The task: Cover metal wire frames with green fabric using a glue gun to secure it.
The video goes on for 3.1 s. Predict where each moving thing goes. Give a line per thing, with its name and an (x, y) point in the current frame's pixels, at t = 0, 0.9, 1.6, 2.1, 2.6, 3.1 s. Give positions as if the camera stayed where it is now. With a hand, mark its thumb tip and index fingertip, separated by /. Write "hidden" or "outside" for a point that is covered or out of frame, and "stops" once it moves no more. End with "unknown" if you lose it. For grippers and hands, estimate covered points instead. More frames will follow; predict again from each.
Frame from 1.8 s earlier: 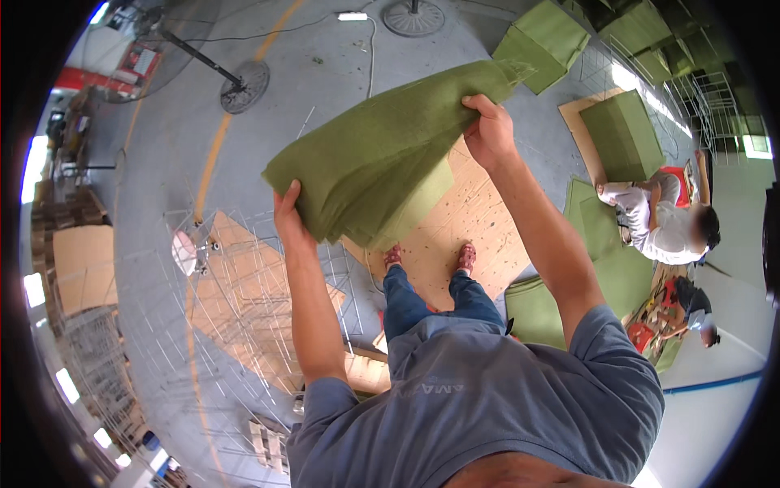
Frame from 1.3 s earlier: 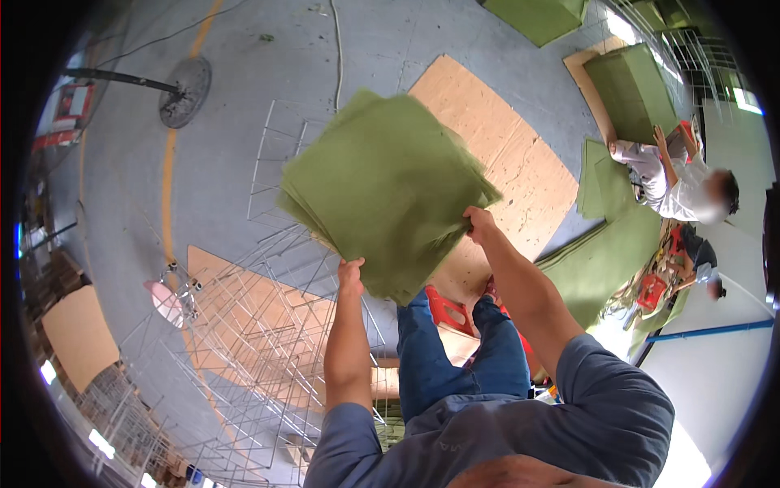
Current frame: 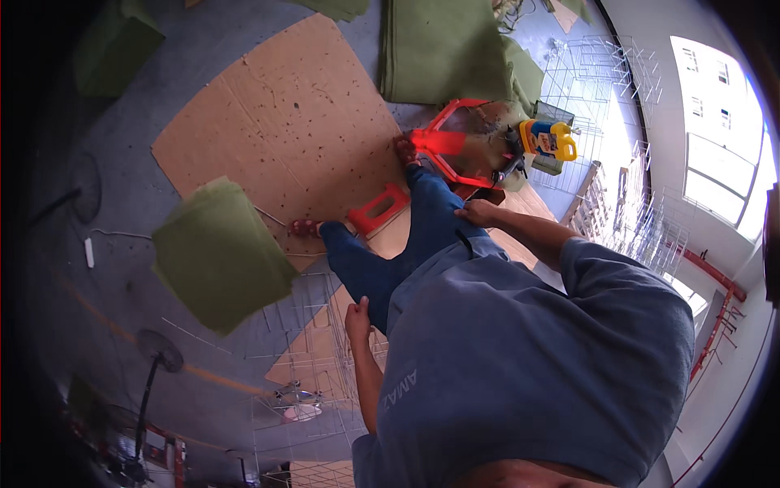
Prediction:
left hand: (362, 298)/(364, 309) (360, 258)/(355, 264) (387, 217)/(380, 212) (345, 208)/(344, 209) (380, 291)/(382, 290) (383, 333)/(384, 331)
right hand: (455, 214)/(466, 218) (473, 203)/(479, 210) (418, 169)/(424, 174) (453, 172)/(451, 178) (457, 231)/(459, 226) (436, 220)/(437, 217)

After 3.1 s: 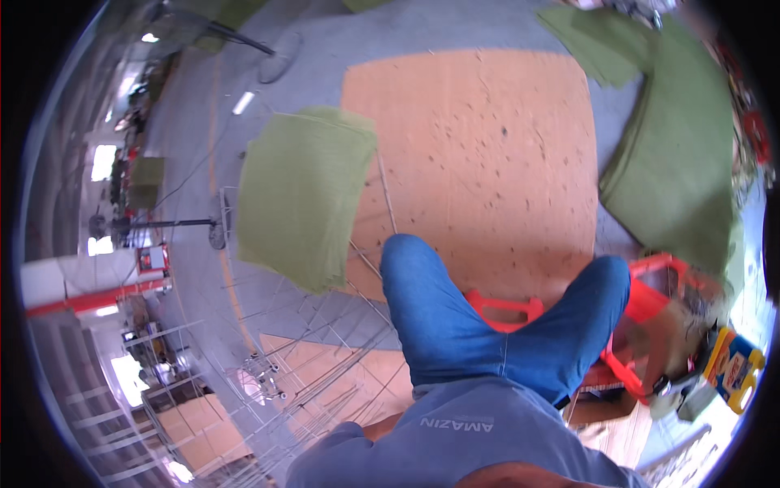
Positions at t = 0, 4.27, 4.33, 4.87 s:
metal wire box frame: hidden (567, 139) (556, 134) (533, 130)
left hand: (373, 426)/(376, 426) (472, 194)/(465, 169) (478, 230)/(475, 206) (414, 284)/(402, 266)
right hand: (547, 385)/(552, 383) (572, 205)/(569, 201) (567, 199)/(563, 196) (553, 191)/(545, 189)

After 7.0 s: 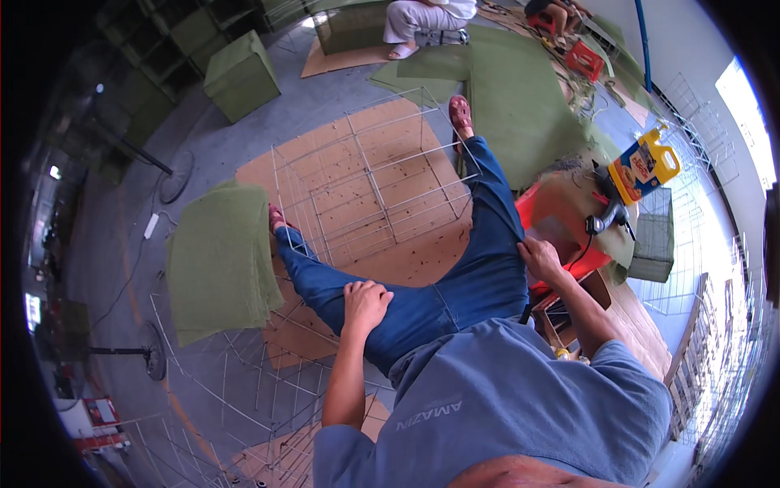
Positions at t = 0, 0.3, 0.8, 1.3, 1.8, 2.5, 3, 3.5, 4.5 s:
metal wire box frame: (372, 181) (372, 181) (372, 181) (382, 176) (383, 176) (382, 162) (371, 158) stops
long green fabric sheet: (518, 104) (518, 104) (518, 104) (518, 104) (512, 120) (501, 44) (443, 166) (409, 190) (410, 208)
left hand: (390, 294)/(383, 292) (353, 293)/(337, 296) (336, 320)/(333, 335) (372, 230)/(361, 222) (368, 240)/(355, 245) (380, 224)/(374, 226) (337, 194)/(344, 189) (290, 264)/(297, 251) (350, 201)/(347, 173)
right hand: (520, 246)/(526, 249) (525, 224)/(533, 230) (517, 222)/(524, 228) (491, 144)/(499, 142) (478, 175)/(491, 168) (457, 64)/(459, 66) (354, 373)/(347, 369) (368, 308)/(372, 303) (463, 245)/(462, 240)

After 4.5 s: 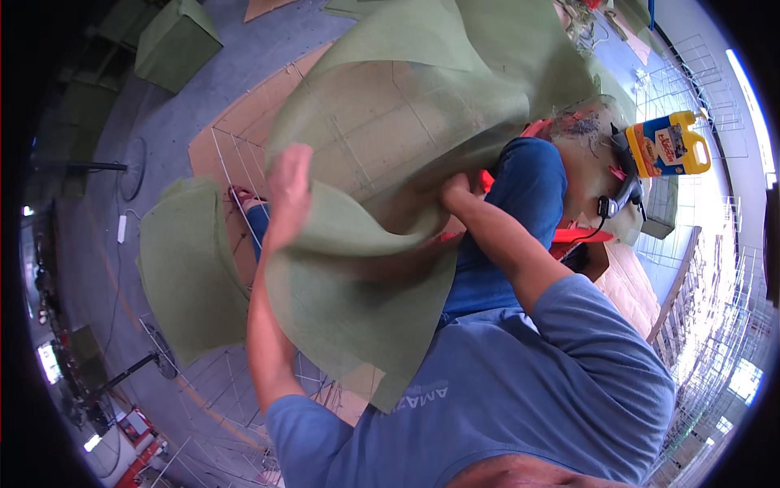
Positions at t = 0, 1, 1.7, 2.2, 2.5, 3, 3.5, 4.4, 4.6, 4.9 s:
long green fabric sheet: (384, 195) (364, 194) (378, 222) (368, 214) (382, 219) (382, 224) (398, 222) (383, 221) (378, 223) (371, 226)
left hand: (310, 185)/(300, 153) (321, 241)/(310, 228) (345, 256)/(343, 246) (379, 242)/(382, 223) (353, 246)/(350, 236) (382, 269)/(372, 254) (358, 210)/(340, 188) (361, 229)/(358, 204) (347, 219)/(335, 192) (331, 208)/(319, 181)
right hand: (448, 201)/(447, 193) (411, 180)/(404, 167) (414, 225)/(412, 218) (404, 253)/(393, 236) (410, 266)/(398, 250) (407, 238)/(401, 226) (410, 176)/(402, 154) (405, 205)/(391, 190) (395, 190)/(382, 167) (395, 192)/(385, 162)

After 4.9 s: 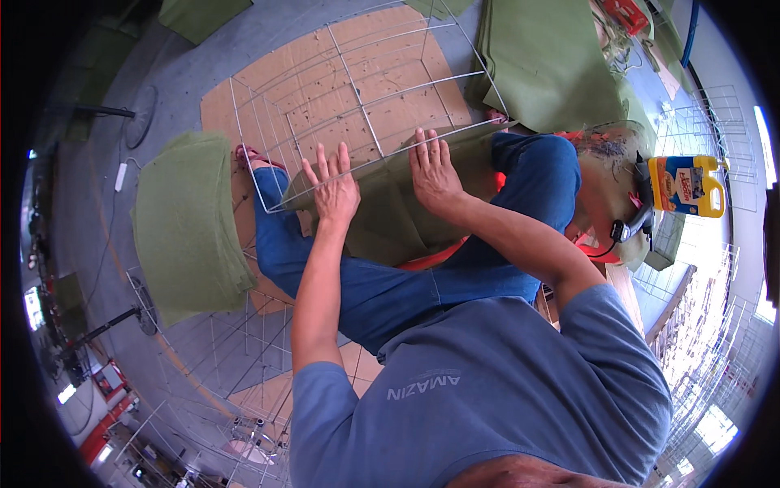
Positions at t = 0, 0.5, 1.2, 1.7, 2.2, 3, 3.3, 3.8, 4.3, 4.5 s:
long green fabric sheet: (392, 205) (404, 203) (410, 202) (412, 204) (330, 243) stops
black and gray glue gun: (643, 201) (643, 201) (643, 201) (663, 203) (433, 144) (383, 177) (364, 175) (309, 187) stops
left hand: (349, 178)/(342, 148) (372, 228)/(364, 194) (368, 185)/(358, 171) (397, 194)/(384, 169) (362, 186)/(376, 166) (340, 211)/(347, 203) (323, 205)/(342, 200) (288, 216)/(303, 209) stops
right hand: (419, 174)/(415, 142) (434, 192)/(430, 166) (642, 227)/(647, 234) (649, 209)/(649, 204) (451, 220)/(449, 197) (414, 240)/(374, 197) (386, 229)/(357, 199) (333, 229)/(311, 212) (335, 228)/(316, 213) (338, 228)/(319, 212)

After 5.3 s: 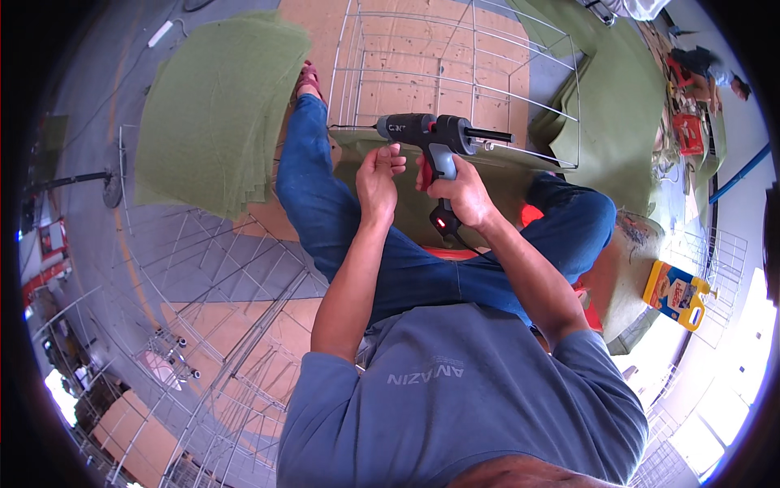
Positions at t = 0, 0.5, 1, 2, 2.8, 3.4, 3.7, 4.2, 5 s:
black and gray glue gun: (435, 138) (473, 150) (503, 158) (538, 170) (573, 180) (589, 185) (599, 186) (608, 185) (659, 274)
left hand: (382, 147)/(397, 149) (420, 152)/(431, 156) (451, 155)/(460, 163) (485, 163)/(492, 171) (522, 171)/(528, 182) (544, 175)/(548, 186) (557, 176)/(560, 188) (567, 177)/(569, 189) (442, 166)/(443, 168)
right hand: (433, 192)/(420, 166) (468, 202)/(458, 179) (493, 208)/(486, 185) (524, 216)/(517, 193) (556, 220)/(553, 200) (573, 222)/(570, 207) (583, 220)/(581, 207) (592, 217)/(589, 207) (646, 284)/(642, 285)

